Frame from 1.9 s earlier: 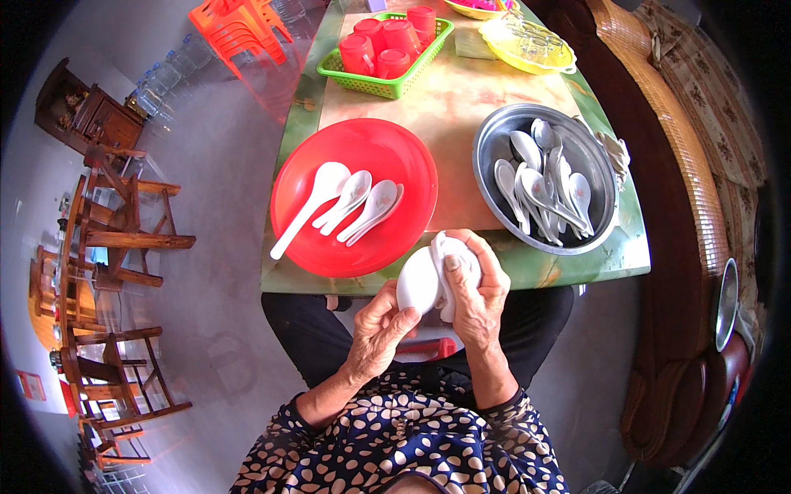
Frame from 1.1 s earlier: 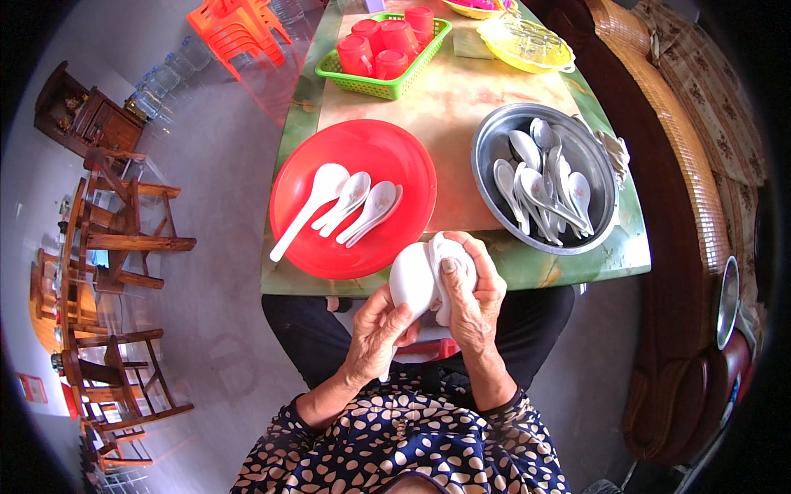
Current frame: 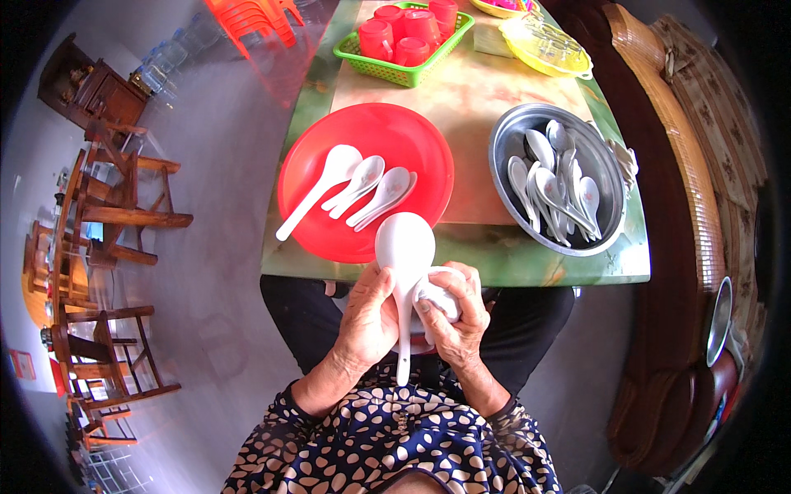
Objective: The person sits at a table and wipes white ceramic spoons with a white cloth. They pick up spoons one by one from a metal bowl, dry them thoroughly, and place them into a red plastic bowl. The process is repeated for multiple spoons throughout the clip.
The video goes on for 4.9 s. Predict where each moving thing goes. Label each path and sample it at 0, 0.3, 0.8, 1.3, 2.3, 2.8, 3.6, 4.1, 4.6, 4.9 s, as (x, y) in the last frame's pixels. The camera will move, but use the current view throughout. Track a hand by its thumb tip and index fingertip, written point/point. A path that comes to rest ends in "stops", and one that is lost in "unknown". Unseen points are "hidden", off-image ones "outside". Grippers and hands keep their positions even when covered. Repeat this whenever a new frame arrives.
large white spoon with blue pattern: (405, 269) (410, 273) (404, 263) (387, 243) (373, 238) (368, 254) (387, 263) (398, 278) (396, 290) (396, 293)
white cloth: (436, 296) (453, 265) (419, 308) (424, 322) (428, 334) (427, 318) (411, 312) (410, 286) (420, 263) (406, 281)
left hand: (380, 271)/(400, 254) (389, 273)/(406, 252) (388, 267)/(404, 255) (365, 245)/(384, 234) (335, 229)/(360, 214) (336, 229)/(381, 234) (339, 240)/(400, 233) (368, 258)/(412, 248) (369, 263)/(410, 251) (369, 266)/(408, 254)
right hand: (418, 302)/(433, 278) (432, 273)/(449, 246) (403, 315)/(407, 293) (407, 331)/(414, 308) (411, 342)/(422, 314) (414, 327)/(422, 295) (401, 328)/(398, 299) (408, 305)/(400, 271) (410, 274)/(418, 245) (399, 298)/(394, 269)

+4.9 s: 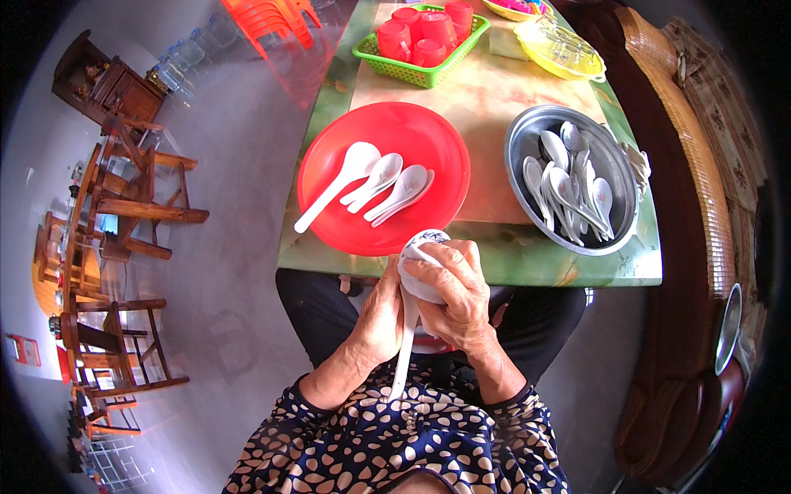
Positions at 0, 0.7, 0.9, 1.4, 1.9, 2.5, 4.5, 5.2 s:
large white spoon with blue pattern: (412, 287) (410, 275) (409, 271) (413, 294) (412, 290) (396, 246) (361, 229) (393, 247)
white cloth: (423, 274) (420, 278) (417, 288) (422, 258) (431, 261) (421, 284) (428, 314) (430, 300)
left hand: (386, 258)/(425, 248) (382, 260)/(421, 249) (378, 260)/(421, 249) (386, 263)/(425, 252) (385, 264)/(426, 246) (374, 247)/(401, 232) (368, 228)/(372, 226) (396, 247)/(400, 244)
right hand: (415, 291)/(411, 261) (419, 291)/(418, 263) (418, 295)/(409, 268) (417, 274)/(418, 246) (424, 270)/(423, 246) (403, 293)/(411, 265) (405, 324)/(406, 294) (406, 309)/(404, 289)

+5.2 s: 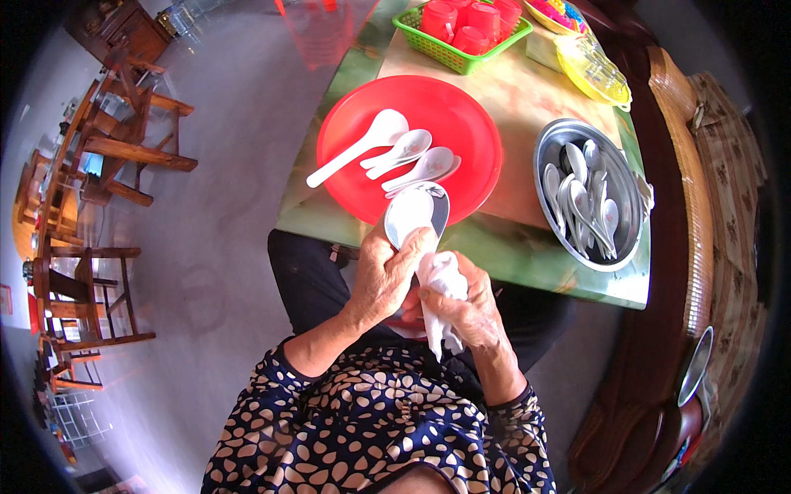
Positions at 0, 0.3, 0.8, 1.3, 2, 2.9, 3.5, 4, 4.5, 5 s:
large white spoon with blue pattern: (417, 226) (396, 208) (415, 186) (384, 121) (378, 126) (378, 130) stops
white cloth: (441, 287) (437, 296) (448, 303) (446, 305) (507, 266) (500, 256) (500, 213) (507, 225) stops
large plain white spoon: (577, 164) (577, 164) (577, 164) (577, 164) (577, 164) (577, 164) (577, 164) (572, 168) (572, 163) (574, 120)
left hand: (424, 227)/(425, 224) (408, 208)/(409, 204) (444, 256)/(444, 249) (375, 185)/(368, 189) (357, 149)/(349, 145) (349, 156)/(346, 139) (491, 231)/(504, 206) (564, 166)/(553, 169) (568, 155)/(560, 159) (559, 104)/(558, 106)
right hand: (423, 293)/(420, 272) (419, 304)/(417, 282) (431, 309)/(434, 277) (434, 314)/(436, 281) (498, 264)/(503, 241) (492, 254)/(499, 235) (513, 241)/(532, 223) (579, 239)/(592, 225) (582, 243)/(589, 233) (582, 247)/(588, 240)

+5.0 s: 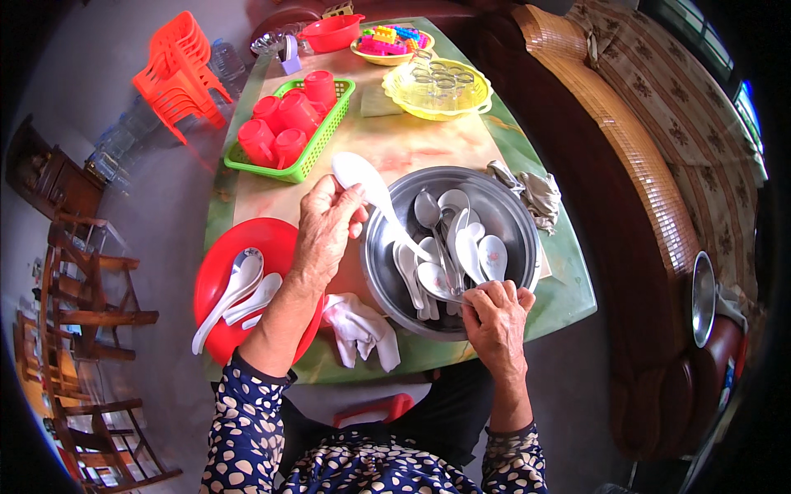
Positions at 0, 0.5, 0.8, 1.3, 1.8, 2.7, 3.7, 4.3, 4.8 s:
white cloth: (360, 329) (360, 329) (360, 329) (354, 326) (377, 323) (345, 325) (334, 360) (337, 327) (313, 397)
large plain white spoon: (377, 198) (336, 232) (344, 255) (271, 318) (295, 336) (329, 356) (326, 350) (326, 359) (312, 340)
left hand: (359, 187)/(362, 188) (314, 214)/(320, 209) (304, 284)/(316, 278) (284, 353)/(305, 359) (305, 385)/(316, 366) (331, 398)/(330, 374) (326, 397)/(325, 372) (329, 397)/(328, 370) (340, 403)/(320, 368)
right hand: (467, 307)/(469, 300) (418, 317)/(427, 281) (391, 352)/(383, 354) (348, 370)/(347, 355) (369, 351)/(367, 326) (351, 349)/(337, 323) (333, 374)/(324, 346) (341, 358)/(335, 329) (329, 413)/(310, 392)

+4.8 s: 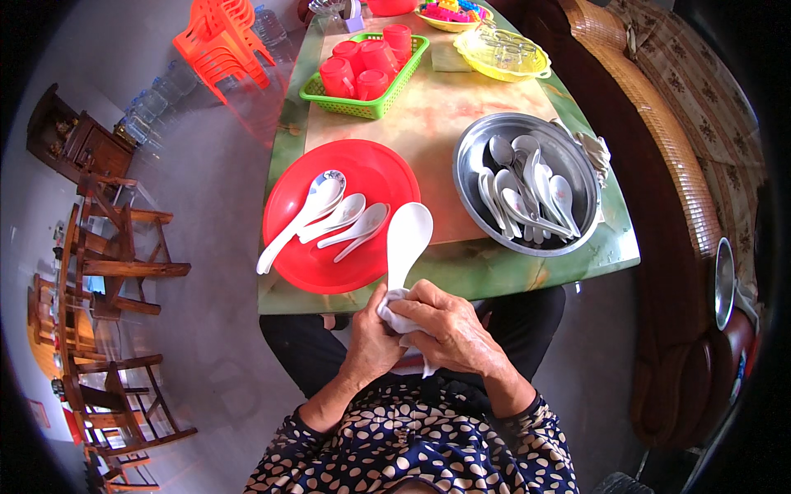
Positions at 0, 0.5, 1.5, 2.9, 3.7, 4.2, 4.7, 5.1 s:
white cloth: (399, 312) (404, 282) (438, 229) (412, 288) (416, 280) (420, 298) (426, 327) (410, 276)
large plain white spoon: (404, 251) (410, 254) (420, 277) (412, 258) (411, 248) (394, 246) (370, 241) (379, 242)
left hand: (421, 325)/(404, 285) (390, 295)/(411, 293) (408, 318)/(415, 306) (396, 300)/(416, 302) (417, 319)/(412, 281) (388, 250)/(397, 220) (341, 219)/(363, 199) (354, 227)/(368, 205)
right hand: (416, 329)/(401, 303) (414, 305)/(407, 269) (439, 240)/(441, 220) (409, 308)/(411, 275) (406, 298)/(400, 278) (413, 311)/(407, 280) (423, 330)/(413, 303) (404, 297)/(418, 254)

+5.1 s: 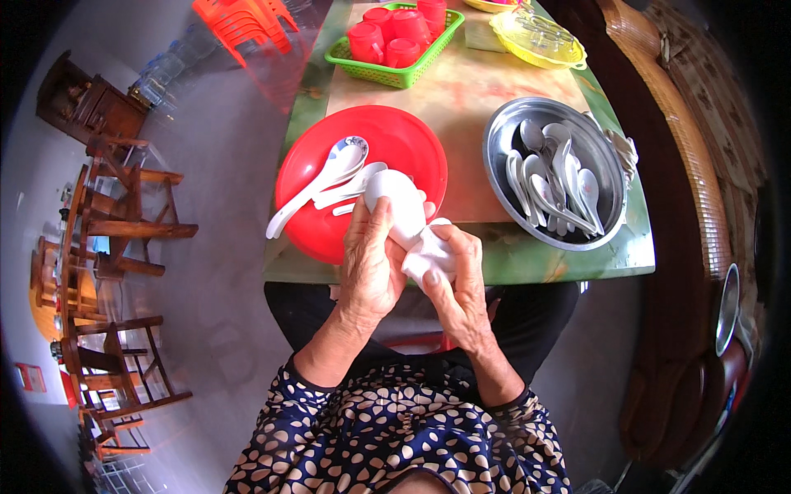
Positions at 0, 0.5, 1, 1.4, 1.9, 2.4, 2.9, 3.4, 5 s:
white cloth: (429, 254) (434, 298) (425, 272) (424, 300) (438, 264) (405, 298) (418, 236) (416, 280) (403, 334)
large plain white spoon: (400, 215) (395, 227) (389, 222) (386, 214) (396, 251) (402, 253) (406, 274) (408, 242) (332, 224)
left hand: (375, 197)/(391, 174) (363, 208)/(380, 186) (361, 205)/(376, 179) (369, 198)/(351, 168) (366, 211)/(411, 198) (373, 222)/(419, 207) (382, 230)/(419, 213) (379, 214)/(411, 195) (270, 202)/(316, 169)
right hand: (421, 275)/(439, 231) (427, 312)/(434, 282) (417, 286)/(427, 255) (418, 312)/(428, 281) (436, 293)/(440, 248) (406, 310)/(395, 280) (424, 251)/(425, 220) (411, 295)/(407, 264) (397, 345)/(398, 319)

